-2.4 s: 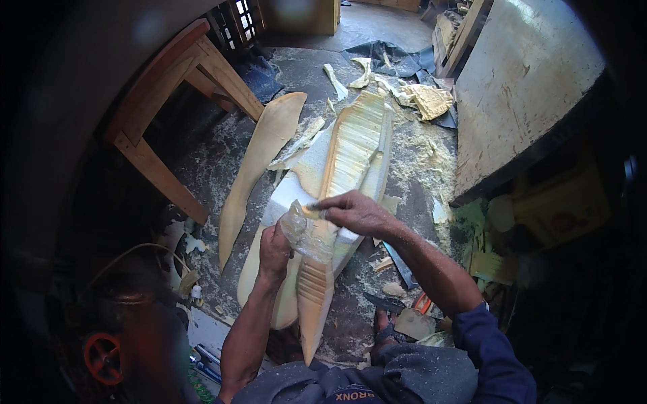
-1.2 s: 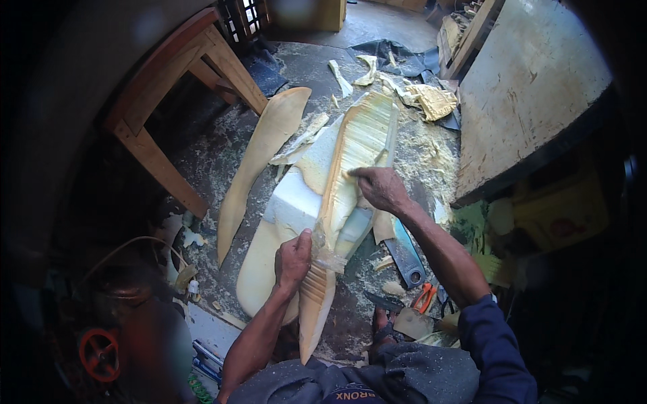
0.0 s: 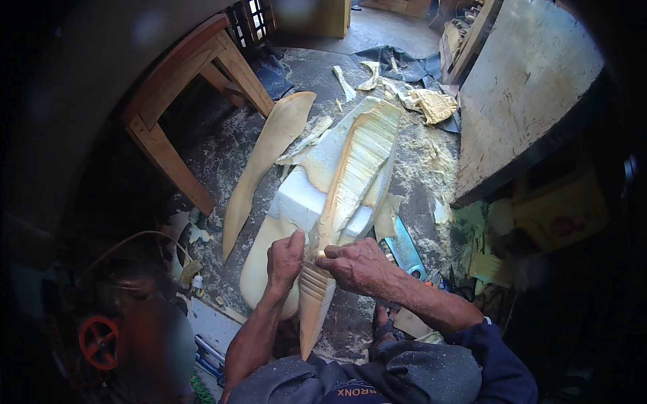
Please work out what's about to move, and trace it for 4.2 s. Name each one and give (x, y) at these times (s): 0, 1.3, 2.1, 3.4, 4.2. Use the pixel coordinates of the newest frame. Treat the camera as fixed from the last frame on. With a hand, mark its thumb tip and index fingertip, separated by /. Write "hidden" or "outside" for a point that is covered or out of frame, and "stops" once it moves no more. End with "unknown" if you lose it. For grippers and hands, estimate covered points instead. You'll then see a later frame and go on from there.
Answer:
cut clear plastic glue bottle: (313, 247) (286, 237) (275, 246) (279, 242) (279, 238)
left hand: (296, 230)/(297, 252) (269, 228)/(284, 234) (260, 239)/(272, 240) (269, 245)/(280, 242) (290, 252)/(265, 240)
right hand: (337, 270)/(325, 263) (336, 251)/(322, 241) (377, 173)/(369, 168) (306, 264)/(293, 251) (362, 163)/(359, 157)

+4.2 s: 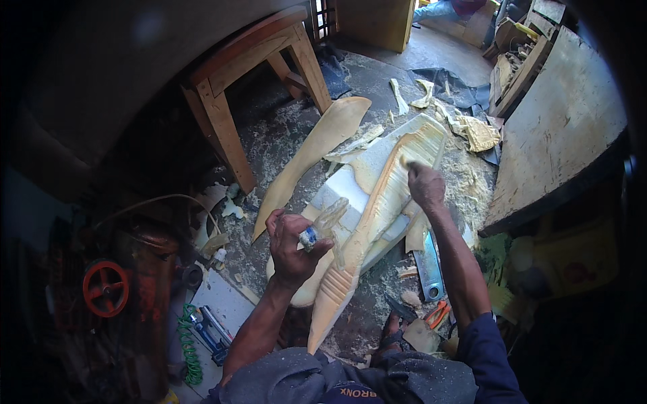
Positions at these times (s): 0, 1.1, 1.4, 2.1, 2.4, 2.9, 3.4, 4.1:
long ribbed foam piece: (378, 207) (378, 207) (378, 207) (378, 207) (378, 207) (378, 207) (375, 233) (402, 269)
cut clear plastic glue bottle: (323, 224) (353, 233) (351, 236) (315, 220) (323, 216) (316, 215) (292, 210) (274, 207)
left hand: (332, 240)/(309, 223) (344, 254)/(338, 223) (335, 248)/(330, 223) (300, 230)/(297, 209) (324, 239)/(311, 208) (300, 222)/(302, 204) (284, 219)/(282, 206) (268, 219)/(276, 216)
right hand: (408, 173)/(406, 168) (359, 240)/(358, 244) (384, 240)/(370, 237) (391, 204)/(388, 197) (337, 253)/(332, 234) (393, 194)/(394, 190) (398, 252)/(389, 242) (519, 168)/(537, 142)

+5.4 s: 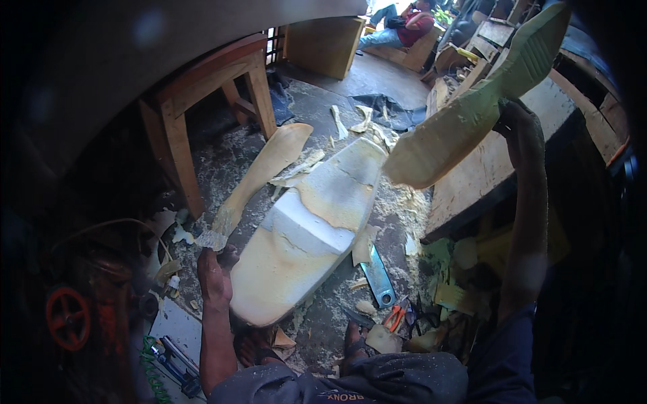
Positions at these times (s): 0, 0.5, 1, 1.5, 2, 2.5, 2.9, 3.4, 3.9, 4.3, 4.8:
long ribbed foam piece: (475, 111) (339, 188) stops
cut clear plastic glue bottle: (219, 229) (199, 242) (316, 245) (173, 272) (173, 274) (185, 261) (284, 266) (465, 253) hidden hidden hidden
left hand: (210, 244)/(220, 239) (194, 256)/(204, 253) (292, 271)/(309, 252) (170, 275)/(164, 265) (174, 280)/(166, 274) (184, 271)/(177, 252) (272, 271)/(274, 253) (302, 269)/(298, 248) (288, 278)/(286, 261) stops
right hand: (505, 102)/(492, 97) (389, 168)/(397, 168) (320, 265)/(345, 206) (416, 195)/(432, 175) (399, 248)/(406, 229) (376, 257)/(382, 236) (333, 287)/(338, 250) (455, 262)/(468, 251) (569, 214)/(579, 212) (568, 214)/(574, 208) (567, 212)/(574, 208)

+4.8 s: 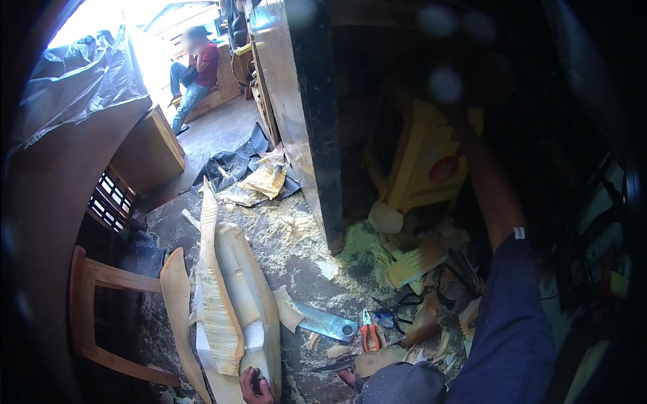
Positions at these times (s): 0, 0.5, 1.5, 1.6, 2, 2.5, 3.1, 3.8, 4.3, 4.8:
left hand: (262, 378)/(251, 368) (261, 377)/(251, 367) outside/(211, 400) outside outside outside outside outside outside/(245, 403) outside
right hand: (445, 80)/(448, 68) (452, 88)/(456, 76) (290, 338)/(272, 325) (292, 346)/(272, 334) (282, 377)/(252, 376) outside/(274, 401) outside outside/(229, 397) outside/(221, 391) (293, 241)/(292, 227)

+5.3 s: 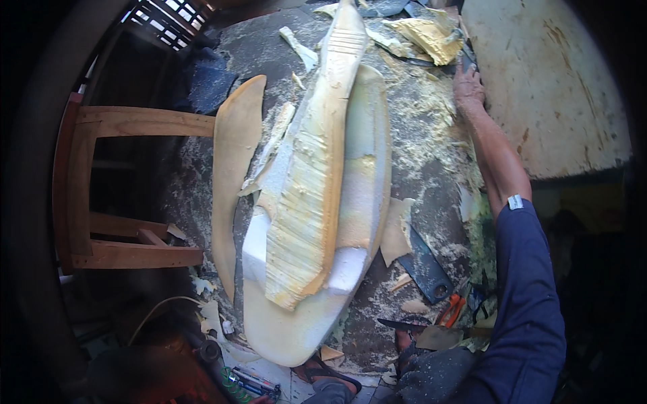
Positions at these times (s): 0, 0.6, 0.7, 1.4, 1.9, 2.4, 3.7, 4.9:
brown and black leather scrap: (465, 61) (462, 56) (433, 67) (476, 269) (464, 296) (467, 293) (465, 267) (485, 251)
yellow ridged foam chunk: (430, 39) (430, 33) (431, 37) (474, 144) (475, 164) (468, 144) stops
left hand: outside (257, 401)/(259, 396) (257, 399)/(259, 391) (429, 321)/(410, 291) (449, 305)/(440, 283) (440, 299)/(457, 292) (446, 275)/(450, 283) (506, 309)/(504, 313)
right hand: (463, 77)/(462, 55) (458, 66)/(461, 46) (451, 82)/(457, 59) (472, 305)/(484, 291) (461, 337)/(481, 323) (445, 323)/(452, 294) (439, 328)/(442, 320) (473, 337)/(484, 320)

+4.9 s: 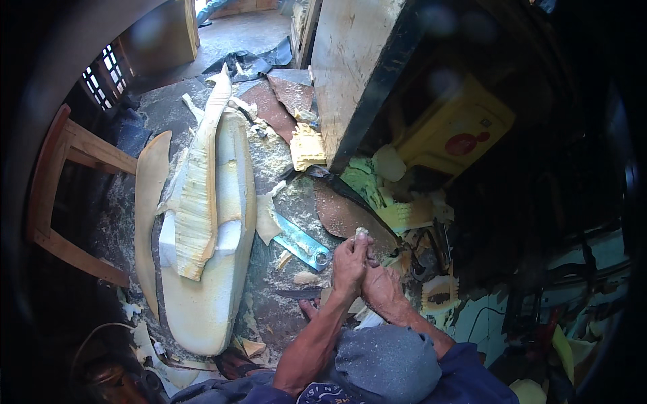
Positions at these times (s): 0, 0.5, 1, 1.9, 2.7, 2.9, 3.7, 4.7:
left hand: (364, 229)/(373, 240) (340, 222)/(364, 233) (299, 195)/(335, 203) (302, 207)/(308, 221) (279, 205)/(307, 216) (281, 202)/(307, 215) (274, 200)/(300, 213) (298, 208)/(304, 224)
right hand: (361, 273)/(363, 257) (358, 276)/(359, 249) (356, 245)/(350, 227) (335, 248)/(328, 233) (328, 247)/(296, 217) (321, 242)/(297, 214) (313, 238)/(301, 217) (329, 239)/(321, 225)

